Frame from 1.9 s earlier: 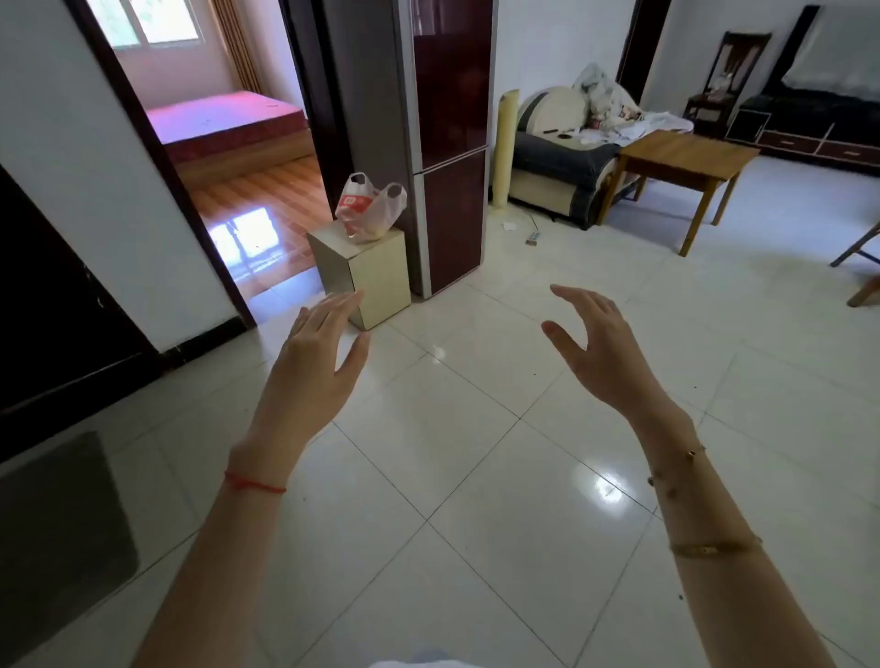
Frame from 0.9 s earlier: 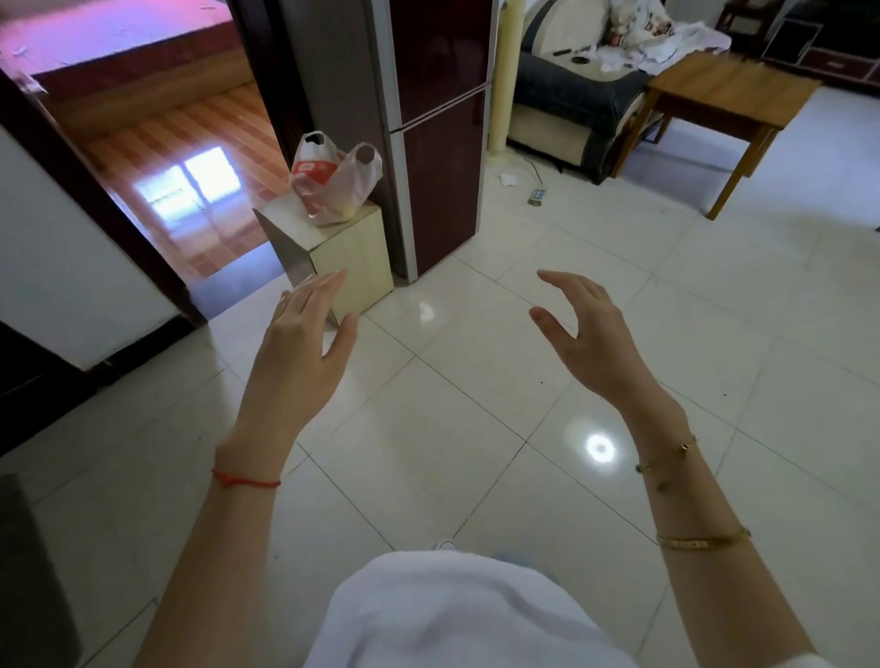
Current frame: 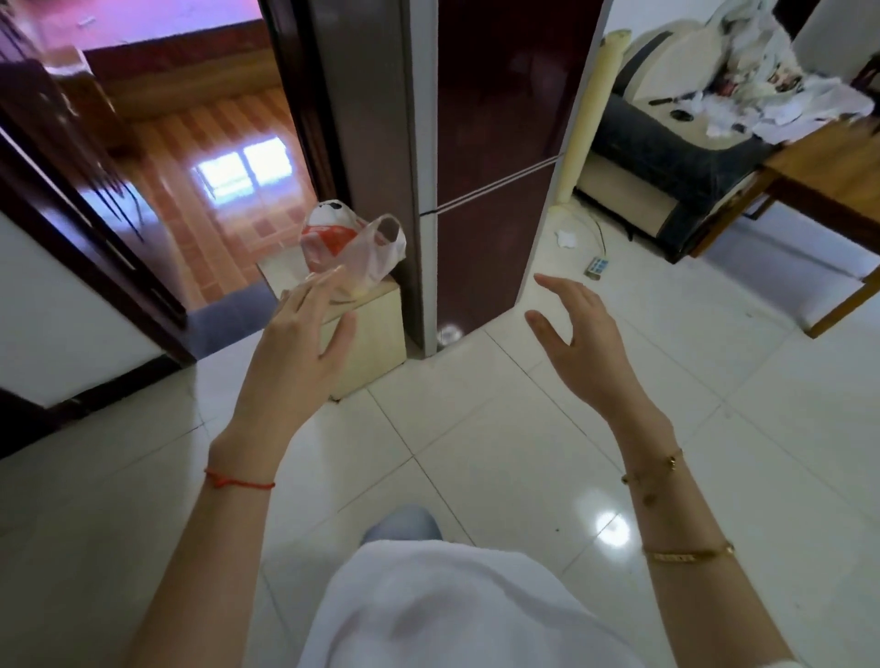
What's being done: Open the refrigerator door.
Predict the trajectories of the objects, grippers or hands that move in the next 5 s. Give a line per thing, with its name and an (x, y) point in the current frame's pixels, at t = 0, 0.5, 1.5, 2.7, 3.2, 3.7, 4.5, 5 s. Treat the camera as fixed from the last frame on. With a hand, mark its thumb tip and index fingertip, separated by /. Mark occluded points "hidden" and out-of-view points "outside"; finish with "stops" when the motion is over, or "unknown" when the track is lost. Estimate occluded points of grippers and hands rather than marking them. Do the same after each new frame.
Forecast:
maroon upper refrigerator door: (506, 85) (506, 85) (506, 85) outside outside outside outside outside
left hand: (352, 318)/(340, 276) (377, 175)/(360, 161) (408, 112)/(396, 90) (436, 83)/(421, 73) (486, 70)/(481, 56) (558, 44)/(554, 4) (724, 61)/(745, 18) (803, 51)/(821, 2)
right hand: (528, 312)/(536, 276) (490, 189)/(495, 167) (472, 94)/(475, 71) outside (504, 18)/outside (617, 39)/outside (837, 39)/outside outside

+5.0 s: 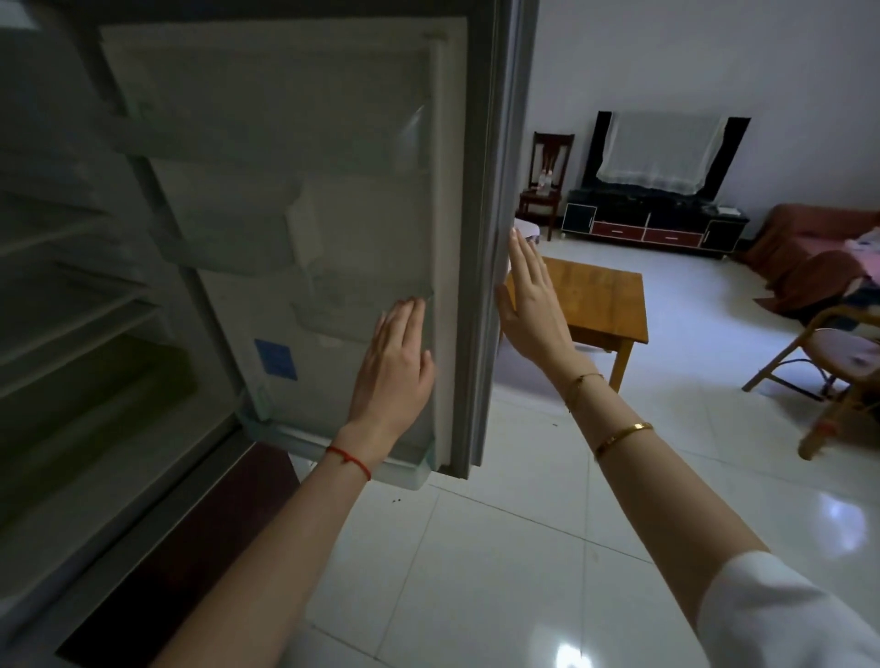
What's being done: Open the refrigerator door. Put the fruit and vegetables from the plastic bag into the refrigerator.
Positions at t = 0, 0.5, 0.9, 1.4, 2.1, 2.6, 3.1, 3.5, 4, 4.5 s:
maroon upper refrigerator door: (330, 241) (330, 224) (316, 219) (293, 218) (272, 227) (296, 371) stops
left hand: (426, 344)/(413, 293) (452, 292)/(452, 260) (463, 262)/(458, 230) (464, 235)/(451, 207) (466, 234)/(451, 204) (456, 277)/(433, 257) (439, 396)/(408, 381) (383, 553)/(340, 549) outside outside
right hand: (499, 281)/(518, 232) (509, 238)/(515, 197) (493, 208)/(494, 175) (472, 189)/(470, 164) (470, 191)/(469, 164) (487, 245)/(478, 221) (474, 325)/(453, 304) (407, 416)/(377, 397) (199, 578)/(158, 555) outside

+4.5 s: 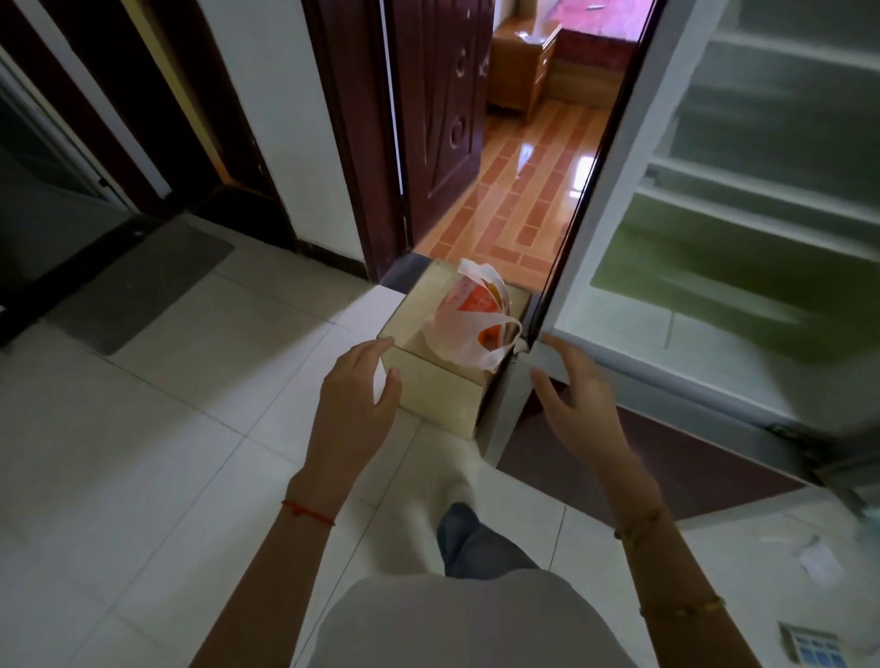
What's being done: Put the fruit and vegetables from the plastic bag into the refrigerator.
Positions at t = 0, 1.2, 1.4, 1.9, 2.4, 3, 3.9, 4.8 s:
white plastic bag with red print: (472, 320) (468, 313) (462, 303) (470, 288) (466, 285) (437, 330) (472, 413) (724, 327)
green bell pepper: hidden hidden hidden (452, 250) (452, 250) (427, 305) (455, 415) (789, 338)
red bell pepper: hidden hidden hidden hidden hidden (448, 287) (492, 397) (856, 322)
yellow potato: hidden hidden (484, 272) (484, 272) (484, 272) (465, 329) (507, 439) (786, 369)
large orange: hidden hidden hidden (473, 269) (473, 269) (441, 328) (466, 450) (790, 371)
small orange: hidden hidden hidden hidden hidden (417, 289) (449, 383) (789, 300)
orange: hidden hidden hidden (455, 281) (455, 281) (414, 332) (431, 434) (742, 350)
left hand: (393, 370)/(391, 341) (498, 347)/(500, 342) (493, 335)/(490, 332) (442, 285)/(440, 282) (432, 270)/(430, 270) (399, 257)/(397, 253) (426, 329)/(433, 316) (775, 192)/(813, 178)
right hand: (534, 367)/(540, 333) (500, 262)/(503, 251) (491, 255)/(497, 246) (486, 255)/(497, 243) (484, 227)/(484, 234) (484, 259)/(478, 264) (575, 378)/(555, 372) outside

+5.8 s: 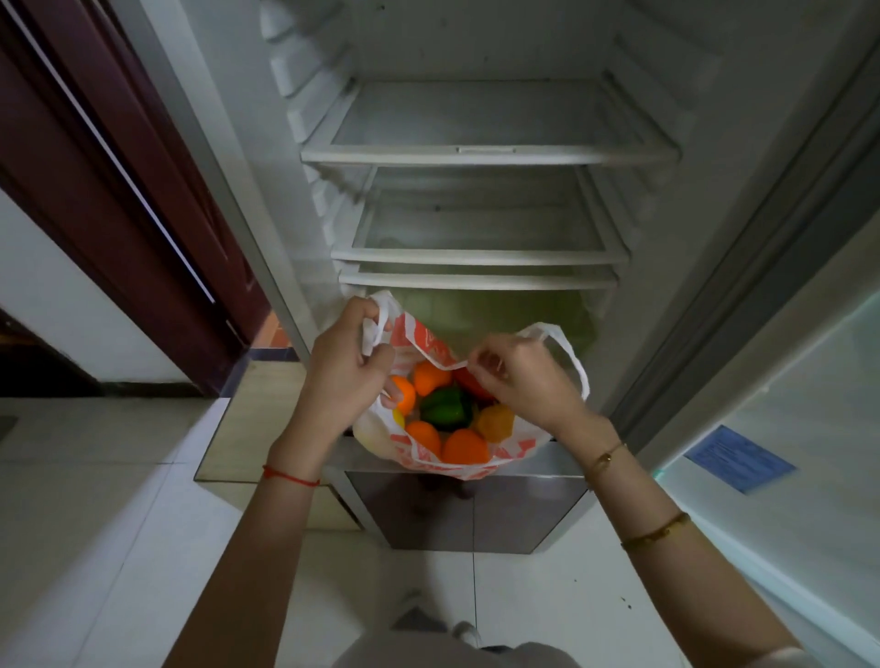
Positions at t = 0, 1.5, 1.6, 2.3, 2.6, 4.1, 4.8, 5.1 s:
white plastic bag with red print: (454, 406) (466, 385) (469, 384) (432, 375) (437, 375) (470, 392) (465, 381) (455, 376)
green bell pepper: (445, 406) (443, 364) (444, 338) (381, 198) stops
red bell pepper: (473, 383) hidden (461, 364) (452, 346) (448, 348) (447, 350) (465, 220) (435, 206)
large orange: (465, 448) (451, 423) (451, 421) (447, 409) (444, 407) (456, 417) hidden hidden
small orange: (430, 377) (405, 360) (412, 364) (412, 352) (410, 352) (420, 368) (424, 360) (418, 356)
orange: (422, 438) (412, 417) (414, 414) (408, 403) (406, 402) hidden hidden hidden
left hand: (380, 344)/(385, 322) (384, 340)/(385, 319) (386, 333)/(388, 314) (369, 325)/(375, 306) (367, 325)/(372, 305) (389, 324)/(391, 305) (391, 308)/(397, 293) (389, 307)/(392, 291)
right hand: (473, 365)/(475, 365) (434, 374)/(448, 336) (434, 344)/(449, 308) (360, 207)/(397, 174) (369, 218)/(414, 182) (457, 344)/(453, 338) (453, 245)/(492, 203) (432, 239)/(459, 189)

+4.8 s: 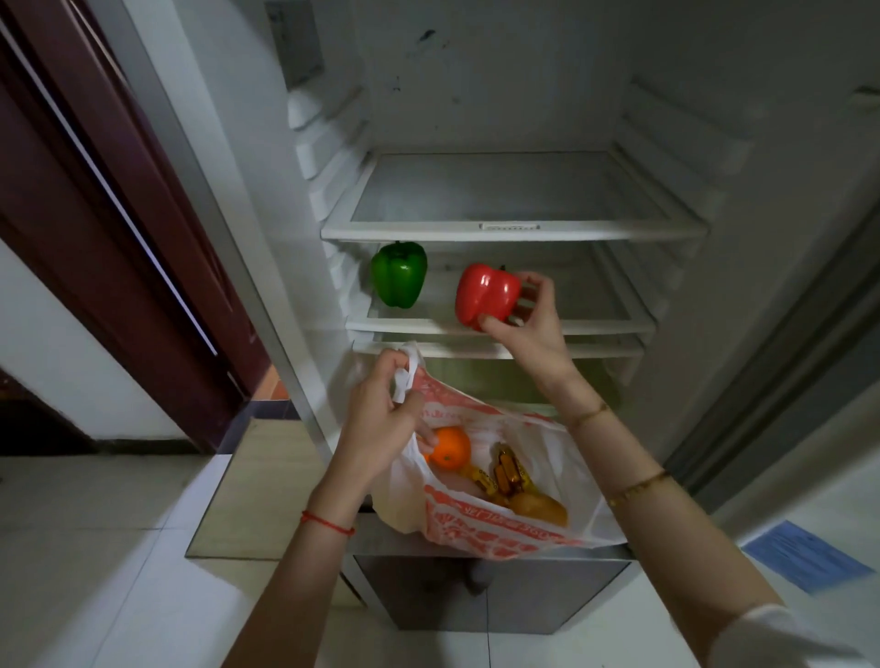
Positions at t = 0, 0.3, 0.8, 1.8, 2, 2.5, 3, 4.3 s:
red bell pepper: (488, 296) (454, 277) stops
yellow potato: (538, 510) (513, 487) (506, 484) (504, 486) (494, 408) (499, 264) (517, 263) (517, 263)
large orange: hidden hidden hidden (480, 531) (483, 522) (483, 509) (480, 508) (483, 525)
orange: hidden hidden hidden (437, 517) (438, 508) (442, 494) (439, 494) (438, 509)
left hand: (413, 390)/(418, 374) (411, 389)/(414, 372) (412, 400)/(414, 379) (418, 438)/(421, 418) (416, 417)/(418, 397) (421, 399)/(422, 379) (417, 401)/(417, 379) (409, 434)/(413, 411)
right hand: (476, 321)/(514, 277) (450, 310)/(477, 260) (475, 325)/(491, 320) (504, 498)/(509, 450) (497, 391)/(499, 371) (480, 273)/(522, 259) (528, 282)/(540, 282) (473, 534)/(455, 478)

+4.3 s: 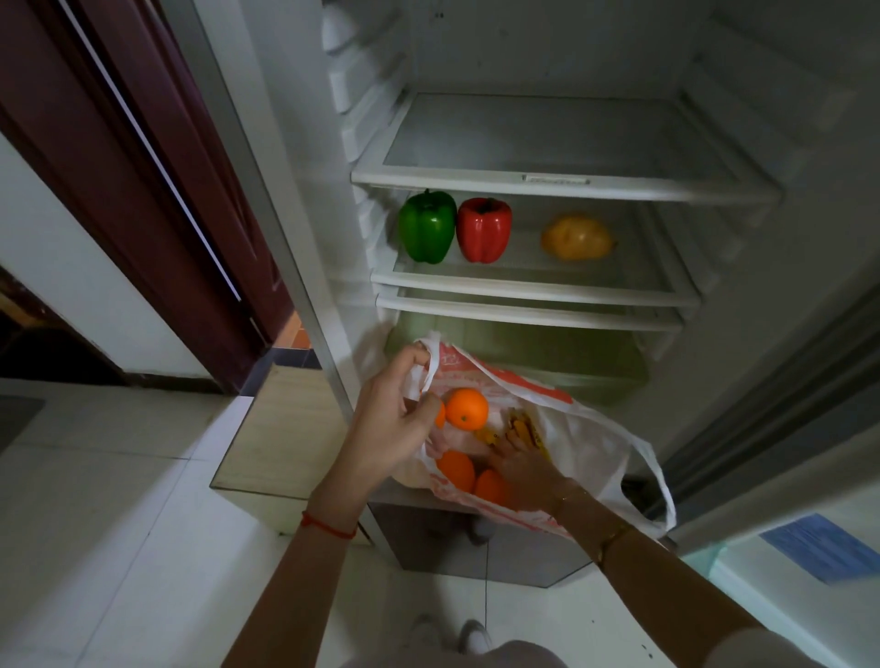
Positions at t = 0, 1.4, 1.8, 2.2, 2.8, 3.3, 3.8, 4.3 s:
white plastic bag with red print: (523, 448) (513, 429) (515, 429) (510, 436) (504, 434) (510, 436) (529, 443) (532, 437)
large orange: (495, 486) (446, 109) (441, 112) stops
small orange: (466, 409) (464, 400) (463, 399) (470, 405) (467, 409) (463, 406) (536, 230) (515, 121)
orange: (457, 470) (459, 447) (459, 446) (458, 456) (453, 467) (456, 460) (477, 457) hidden
left hand: (432, 393)/(438, 371) (423, 349)/(432, 332) (427, 347)/(433, 332) (414, 363)/(421, 340) (412, 382)/(417, 363) (421, 372)/(425, 353) (446, 350)/(450, 338) (441, 344)/(447, 327)
right hand: (484, 494)/(470, 440) (418, 109)/(468, 92) (418, 118)/(467, 99) (467, 261)/(469, 273) (482, 420)/(463, 381) (454, 425)/(465, 396) (550, 233)/(550, 212) (512, 114)/(541, 97)

